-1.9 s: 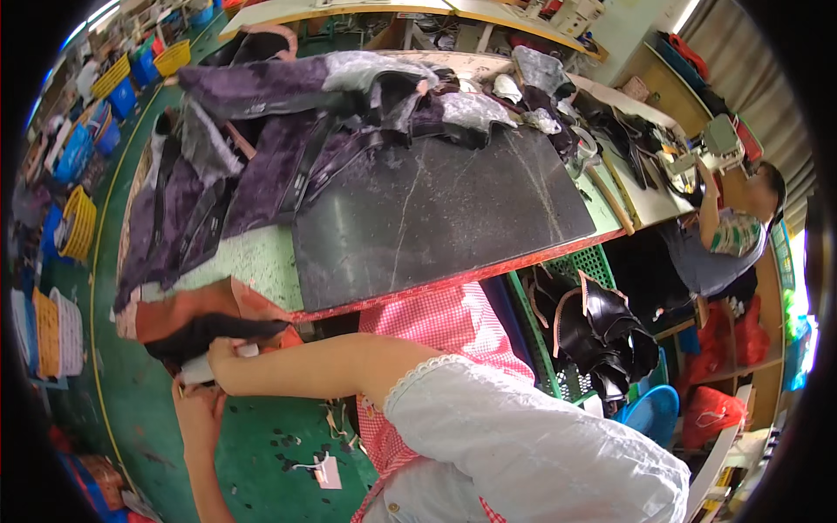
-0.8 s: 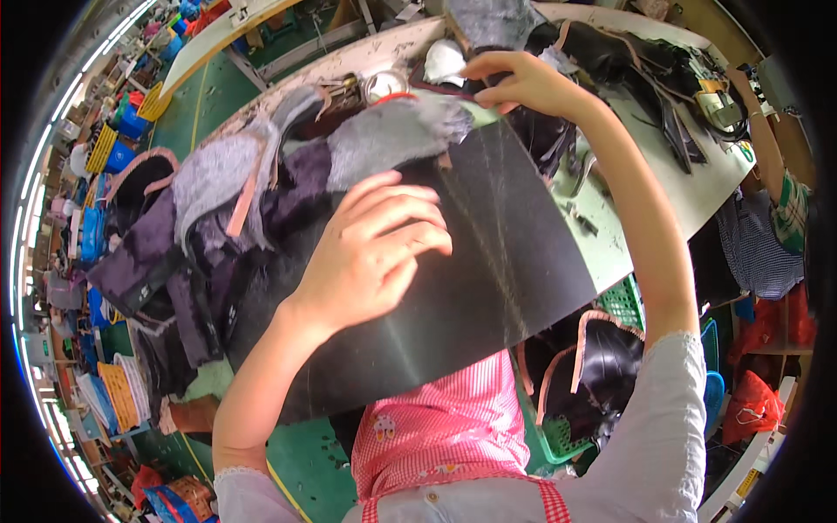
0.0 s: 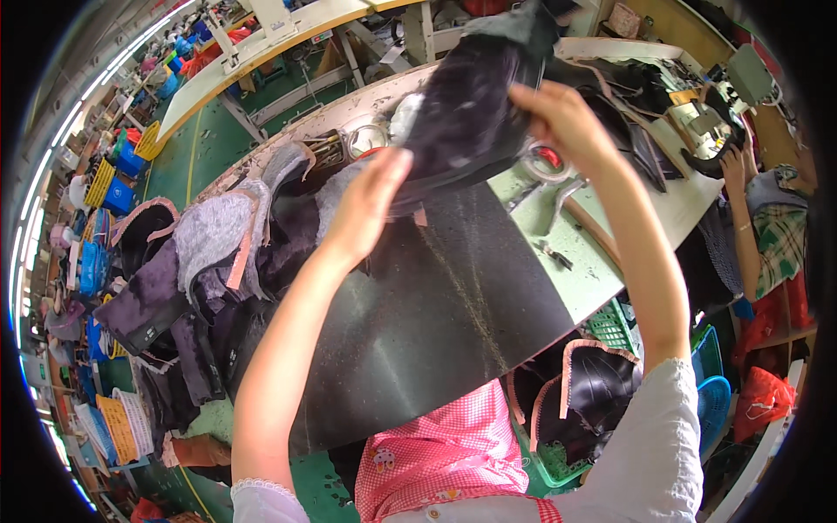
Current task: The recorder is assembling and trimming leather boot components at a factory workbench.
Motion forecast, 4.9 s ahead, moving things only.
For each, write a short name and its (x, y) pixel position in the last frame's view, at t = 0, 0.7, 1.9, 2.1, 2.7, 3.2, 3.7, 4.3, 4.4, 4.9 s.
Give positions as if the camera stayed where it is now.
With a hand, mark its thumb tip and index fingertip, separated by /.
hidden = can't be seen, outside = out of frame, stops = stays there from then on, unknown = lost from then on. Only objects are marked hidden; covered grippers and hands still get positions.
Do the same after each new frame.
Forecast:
purple and grey fur-lined boot upper: (473, 102) (352, 354) (402, 458) (417, 444) stops
clear plastic bag: hidden (497, 92) (497, 92) (497, 92) (497, 92) (527, 56) (430, 162) (375, 358) (389, 340) (378, 354)
fur-lined black leather boot upper: (320, 216) (320, 216) (320, 216) (320, 216) (334, 195) (335, 192) (318, 201) (332, 208) stops
left hand: (396, 157)/(402, 155) (253, 392)/(246, 364) (297, 484)/(293, 467) (297, 475)/(306, 466) (405, 246)/(397, 206) (372, 224)/(375, 214) (358, 204)/(371, 183) (393, 286)/(392, 275) (394, 342)/(381, 307) (331, 357)/(328, 380)
right hand: (512, 92)/(513, 104) (449, 396)/(418, 345) (463, 494)/(430, 476) (472, 393)/(463, 386) (449, 120)/(453, 122) (544, 48)/(544, 55) (477, 146)/(468, 145) (418, 292)/(410, 277) (452, 280)/(448, 271) (452, 331)/(462, 324)

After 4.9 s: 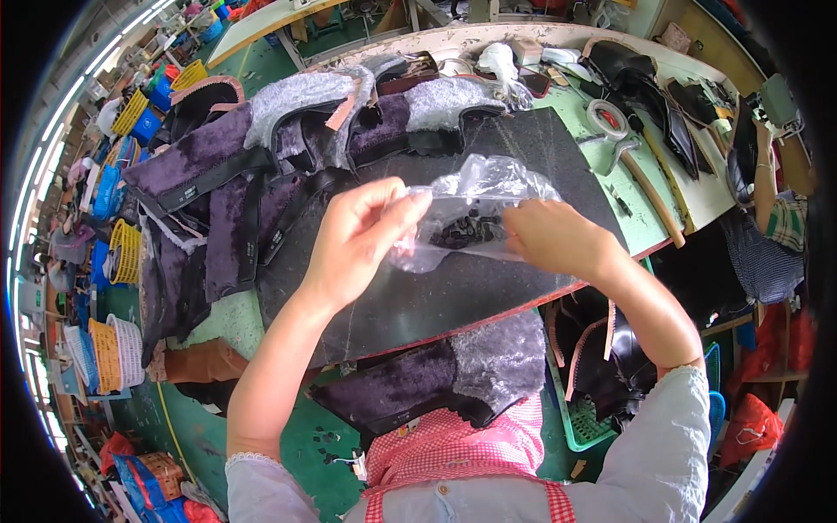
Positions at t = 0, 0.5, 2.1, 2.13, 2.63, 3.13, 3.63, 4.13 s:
clear plastic bag: (471, 213) (476, 254) (478, 159) (479, 156) (496, 129) (455, 147) (428, 153) (424, 152)
bunch of black zipper sliders: (468, 231) (497, 221) (463, 218) (463, 218) (482, 211) stops
left hand: (427, 202)/(410, 236) (415, 235)/(390, 208) (468, 82)/(463, 90) (472, 79)/(469, 86) (490, 40)/(487, 43) (458, 104)/(455, 82) (418, 104)/(402, 101) (404, 94)/(386, 105)
right hand: (516, 240)/(524, 236) (472, 210)/(468, 191) (497, 185)/(491, 166) (495, 188)/(489, 170) (497, 179)/(494, 165) (511, 176)/(501, 165) (514, 181)/(498, 162) (514, 152)/(507, 144)

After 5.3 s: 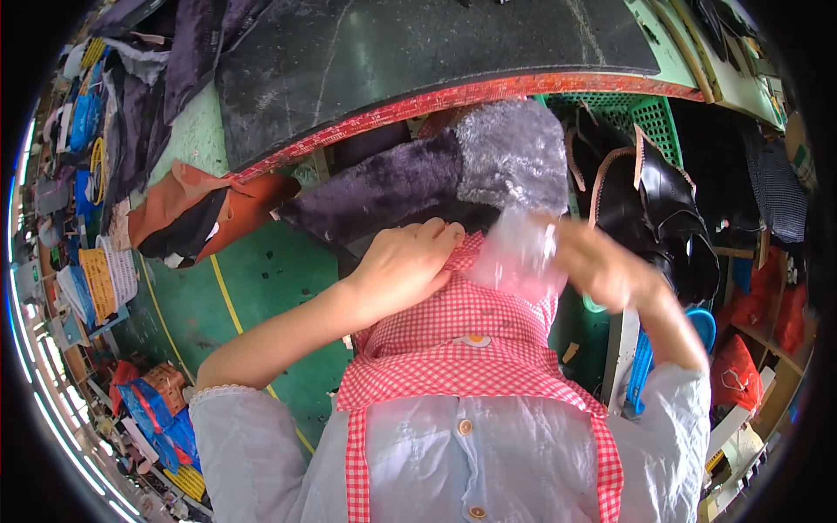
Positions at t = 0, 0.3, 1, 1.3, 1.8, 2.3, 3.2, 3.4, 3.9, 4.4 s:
purple and grey fur-lined boot upper: (438, 183) (438, 183) (438, 183) (426, 160) (423, 147) (423, 181) (435, 192) stops
clear plastic bag: (518, 254) (454, 289) (428, 284) (417, 282) (400, 279) hidden hidden hidden hidden hidden
stack of fur-lined boot uppers: outside outside outside outside outside outside outside outside outside (478, 158)
left hand: (452, 272)/(455, 244) (449, 267)/(463, 248) (323, 199)/(337, 242) (353, 215)/(369, 232) (399, 266)/(396, 246) (391, 273)/(390, 244) (172, 36)/(175, 22) outside unknown
right hand: (542, 254)/(516, 214) (460, 293)/(451, 269) (519, 233)/(504, 180) (525, 142)/(511, 129) (540, 143)/(525, 131) (543, 188)/(530, 180) (396, 13)/outside outside outside (514, 286)/(515, 252)

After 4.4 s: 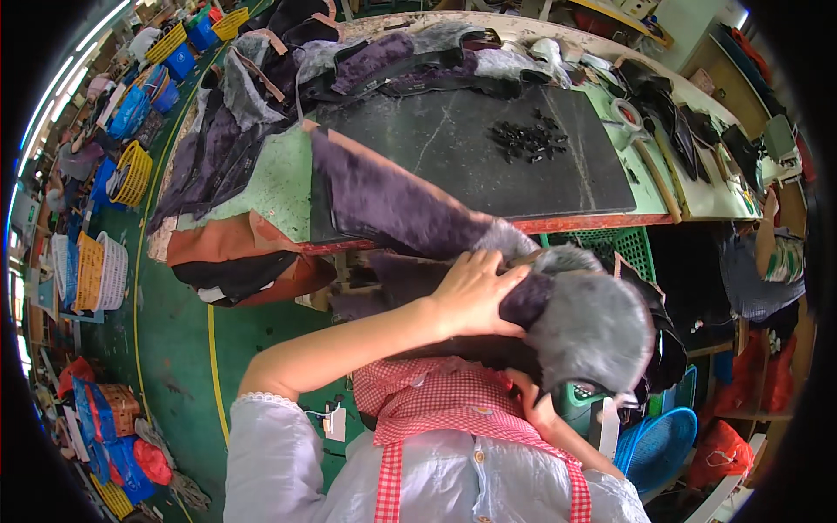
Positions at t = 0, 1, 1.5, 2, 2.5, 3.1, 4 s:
stack of fur-lined boot uppers: (504, 275) (446, 317) (374, 290) stops
fur-lined black leather boot upper: (471, 65) (471, 65) (471, 65) (498, 49) (486, 296) (466, 284) (476, 275)
left hand: (519, 333)/(522, 263) (454, 289)/(449, 273) (412, 78)/(416, 41) (401, 6)/outside (465, 367)/(489, 333) (428, 276)/(413, 240) (464, 214)/(453, 196)
right hand: (513, 378)/(515, 353) (507, 338)/(514, 279) (537, 138)/(543, 132) (573, 84)/(570, 99) (637, 326)/(633, 340) (503, 320)/(473, 298) (502, 317)/(500, 316)

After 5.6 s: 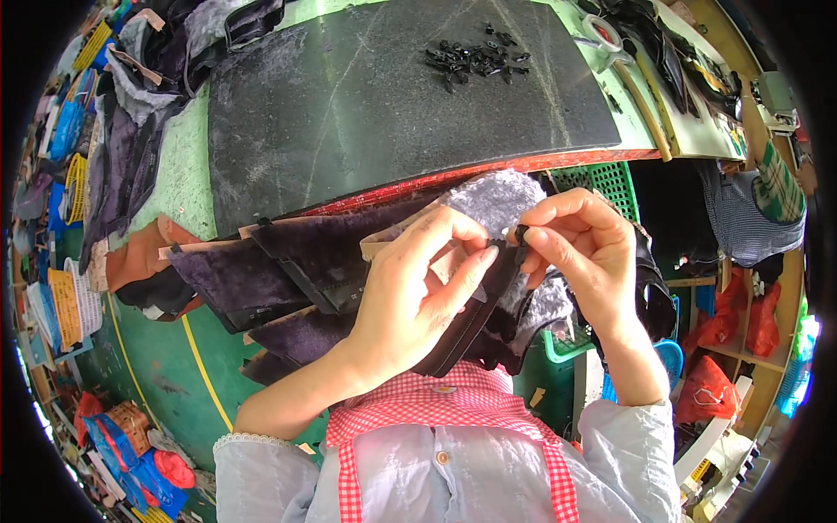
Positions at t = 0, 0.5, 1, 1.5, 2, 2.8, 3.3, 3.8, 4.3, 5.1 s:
fur-lined black leather boot upper: (481, 275) (486, 291) (486, 274) (488, 273) (497, 262) (468, 274) (468, 277) (469, 277) (469, 278) (475, 286)
single black zipper slider: (519, 234) (507, 255) (481, 230) (472, 221) (471, 242) (473, 259) (476, 264) (477, 259) (480, 261) (496, 263)
left hand: (485, 253)/(478, 246) (484, 257)/(475, 254) (473, 233)/(463, 232) (466, 225)/(458, 226) (461, 249)/(452, 249) (450, 262)/(459, 245) (452, 268)/(464, 252) (452, 263)/(462, 250) (462, 267)/(469, 252) (488, 255)/(482, 266)
right hand: (530, 237)/(524, 218) (534, 269)/(541, 247) (571, 276)/(572, 264) (572, 271)/(573, 262) (538, 279)/(553, 268) (499, 297)/(506, 277) (493, 283)/(503, 268) (490, 279)/(502, 265) (494, 279)/(503, 264) (496, 306)/(507, 280)

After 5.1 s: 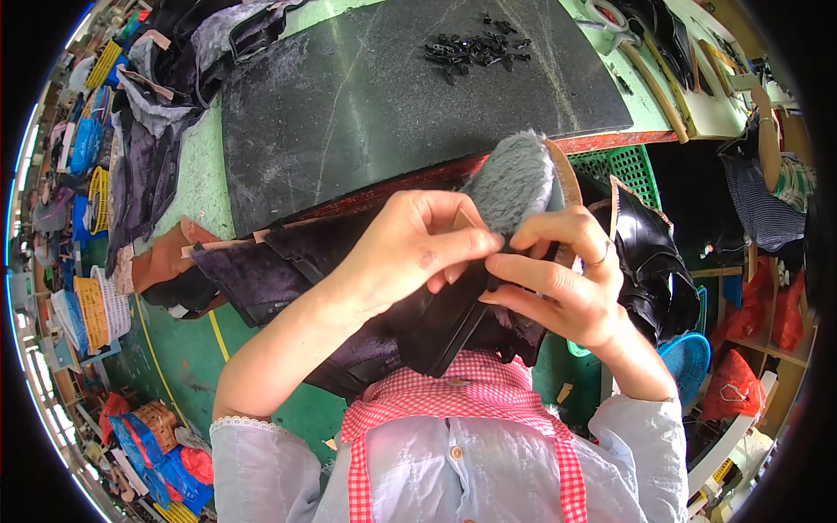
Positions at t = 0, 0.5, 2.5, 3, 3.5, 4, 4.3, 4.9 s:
fur-lined black leather boot upper: (477, 275) (479, 262) (331, 205) (303, 172) (298, 119) (317, 121) (317, 110) (324, 98)
single black zipper slider: (498, 251) hidden (368, 138) (389, 113) hidden hidden hidden hidden
left hand: (490, 243)/(485, 254) (475, 231)/(461, 234) (375, 250)/(358, 173) (283, 265)/(289, 154) (293, 147)/(279, 114) (303, 134)/(283, 81) (293, 129)/(277, 83) (290, 116)/(260, 49)
right hand: (501, 295)/(507, 267) (499, 305)/(486, 281) (380, 156)/(394, 116) (379, 130)/(401, 104) (368, 146)/(384, 178) (643, 96)/(562, 243) (680, 78)/(590, 224) (700, 74)/(640, 169)

